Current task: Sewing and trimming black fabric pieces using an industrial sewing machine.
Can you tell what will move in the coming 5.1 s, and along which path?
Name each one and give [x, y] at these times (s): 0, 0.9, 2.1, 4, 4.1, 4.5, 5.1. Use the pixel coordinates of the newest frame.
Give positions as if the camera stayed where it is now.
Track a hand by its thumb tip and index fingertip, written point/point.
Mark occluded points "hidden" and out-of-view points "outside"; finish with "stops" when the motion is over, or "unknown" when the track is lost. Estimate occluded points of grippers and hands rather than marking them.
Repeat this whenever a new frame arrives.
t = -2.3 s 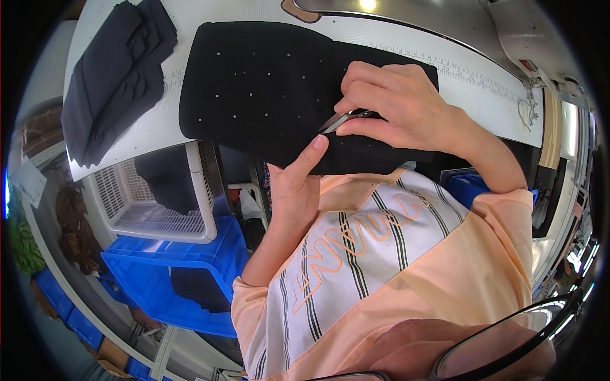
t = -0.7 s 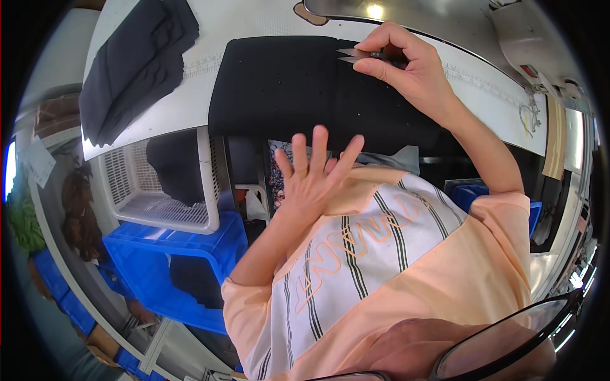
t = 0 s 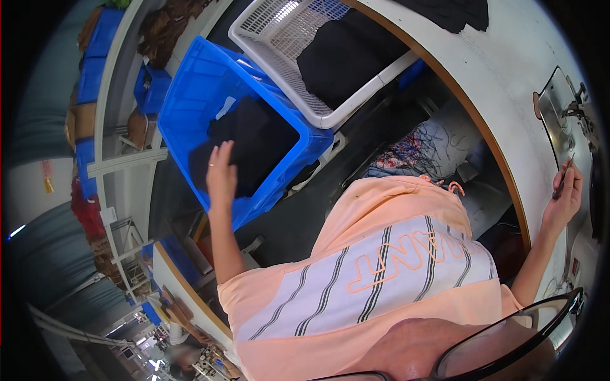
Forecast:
metal thread snips: [563, 177] [559, 171] hidden hidden hidden [569, 229] [568, 230]
black studded fabric piece: hidden outside [551, 118] [552, 121] [553, 122] [554, 118] [554, 116]
left hand: [230, 164]/[231, 140] outside [529, 117]/[546, 125] [528, 117]/[547, 127] [528, 117]/[548, 127] [531, 116]/[550, 125] [530, 115]/[551, 121]
right hand: [570, 170]/[568, 158] [558, 166]/[558, 162] unknown

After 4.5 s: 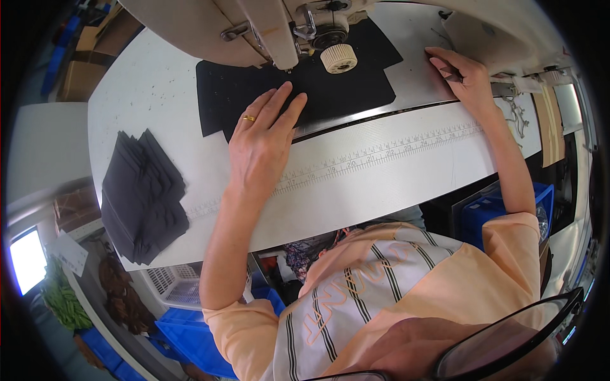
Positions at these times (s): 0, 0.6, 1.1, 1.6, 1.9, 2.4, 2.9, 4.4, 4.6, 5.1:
metal thread snips: [451, 71] [452, 71] [455, 66] [373, 159] [314, 179] [304, 182] [304, 182] [311, 187] [309, 188] [315, 194]
black studded fabric piece: [295, 82] [294, 78] [286, 188] [289, 186] [286, 192] stops
left hand: [287, 126]/[301, 97] [288, 123]/[297, 92] [290, 247]/[294, 224] [282, 183]/[273, 179] [273, 182]/[268, 173] [276, 185]/[268, 167] [277, 187]/[273, 170] [271, 206]/[273, 207] [273, 205]/[275, 207] [288, 231]/[288, 236]
right hand: [439, 62]/[432, 48] [441, 65]/[433, 50] [441, 59]/[434, 45] [360, 176]/[367, 145] [310, 193]/[320, 172] [301, 195]/[309, 175] [300, 193]/[309, 175] [309, 196]/[317, 179] [307, 196]/[312, 182] [313, 204]/[321, 184]

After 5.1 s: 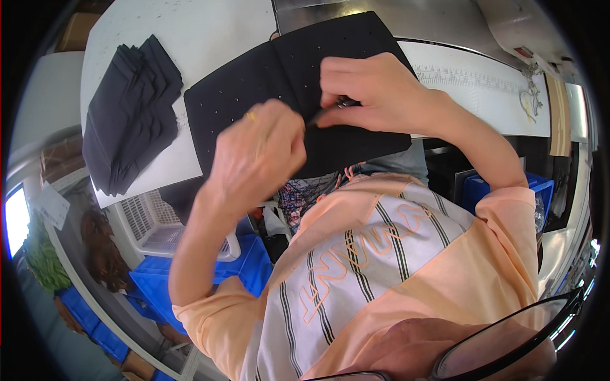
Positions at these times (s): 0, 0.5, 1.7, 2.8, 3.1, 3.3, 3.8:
metal thread snips: [334, 107] [375, 74] [394, 14] [375, 22] [383, 31] [388, 51] [375, 96]
black studded fabric piece: [297, 100] [297, 104] [141, 190] hidden hidden hidden hidden
black studded fabric piece: hidden hidden hidden [115, 115] [97, 121] [190, 86] [292, 83]
left hand: [297, 145]/[298, 147] [321, 191]/[323, 156] [139, 271]/[128, 261] [126, 123]/[119, 119] [108, 123]/[111, 122] [221, 132]/[225, 115] [254, 156]/[263, 119]
right hand: [330, 118]/[342, 97] [364, 94]/[370, 75] outside [365, 27]/[365, 20] [353, 47]/[355, 27] [353, 54]/[350, 37] [374, 91]/[366, 74]

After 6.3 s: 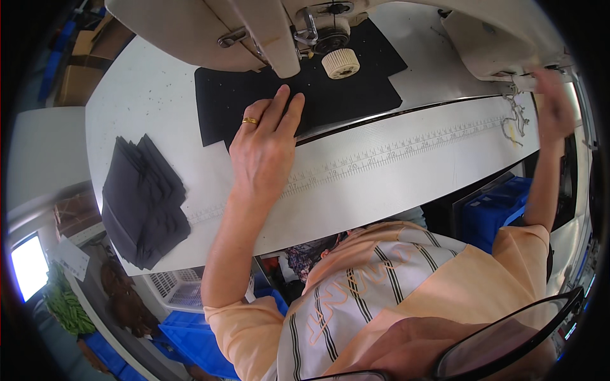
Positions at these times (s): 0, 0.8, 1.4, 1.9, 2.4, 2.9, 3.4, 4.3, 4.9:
metal thread snips: hidden [441, 64] [446, 57] [396, 120] [302, 189] [300, 187] [404, 71] [150, 184] [146, 171]
black studded fabric piece: [297, 90] [295, 82] [284, 185] [291, 192] [282, 197] [282, 194] [281, 190] [254, 343] hidden
left hand: [282, 132]/[297, 94] [281, 126]/[294, 88] [290, 243]/[291, 217] [276, 189]/[268, 185] [266, 195]/[261, 180] [270, 232]/[267, 219] [306, 255]/[312, 233] [262, 342]/[259, 340] [157, 250]/[135, 247]

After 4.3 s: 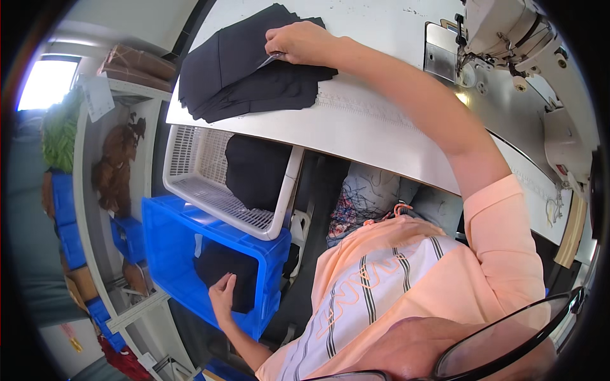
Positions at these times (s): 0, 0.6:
metal thread snips: [274, 57] [305, 38]
black studded fabric piece: [231, 59] [246, 54]
left hand: [236, 279]/[232, 276] [255, 99]/[240, 78]
right hand: [277, 52]/[268, 50] [300, 57]/[300, 56]

